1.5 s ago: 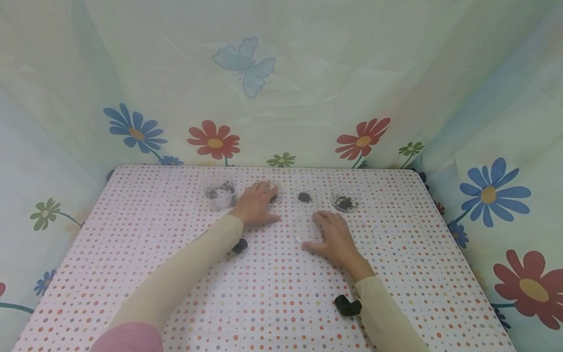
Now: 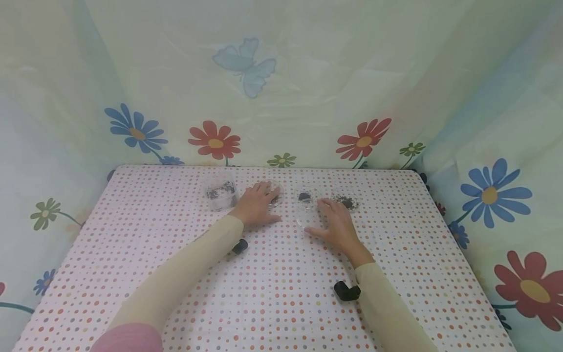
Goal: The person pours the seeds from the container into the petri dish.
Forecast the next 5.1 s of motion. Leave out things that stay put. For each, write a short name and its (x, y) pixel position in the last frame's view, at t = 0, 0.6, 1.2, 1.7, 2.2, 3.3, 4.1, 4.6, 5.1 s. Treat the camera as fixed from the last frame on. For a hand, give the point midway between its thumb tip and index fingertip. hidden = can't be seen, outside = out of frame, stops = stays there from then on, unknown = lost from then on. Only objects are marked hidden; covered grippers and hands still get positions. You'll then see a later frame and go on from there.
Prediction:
clear petri dish lid: (311, 214) (309, 210) (308, 207) (308, 204) (307, 202) stops

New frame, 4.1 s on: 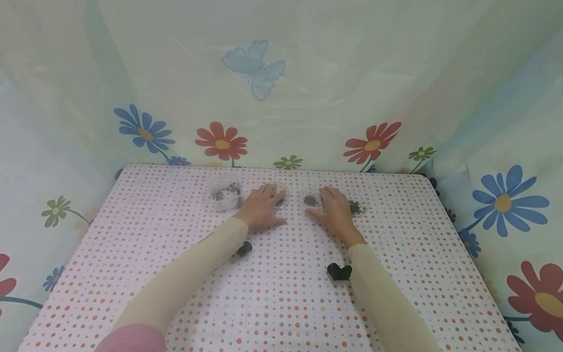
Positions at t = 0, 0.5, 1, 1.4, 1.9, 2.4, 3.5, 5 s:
right hand: (326, 199) (328, 201) (336, 204) (338, 206) (341, 210) (345, 212) (355, 218) (367, 230)

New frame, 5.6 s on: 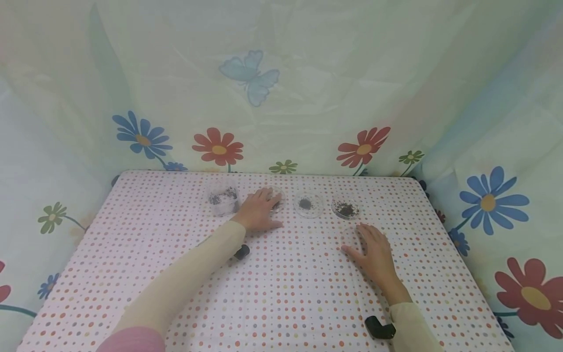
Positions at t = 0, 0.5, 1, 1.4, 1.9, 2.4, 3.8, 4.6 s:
clear petri dish lid: (355, 238) (355, 238) (355, 238) (355, 238) (354, 236) (353, 231) (352, 222) (350, 215)
right hand: (363, 238) (365, 240) (365, 241) (364, 239) (363, 236) (364, 231) (364, 221) (363, 215)

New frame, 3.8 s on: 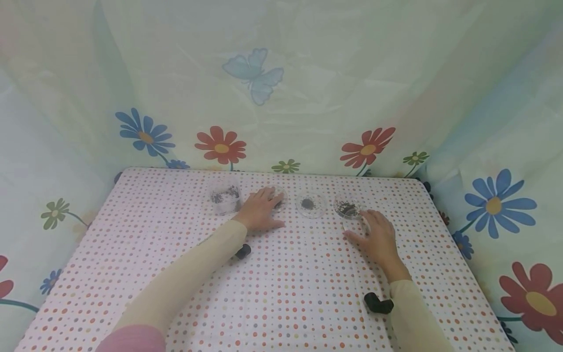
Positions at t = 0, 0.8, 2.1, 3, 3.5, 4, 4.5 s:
clear petri dish lid: (355, 223) (353, 215) (351, 209) stops
right hand: (367, 223) (366, 216) (362, 209) (359, 204) unknown

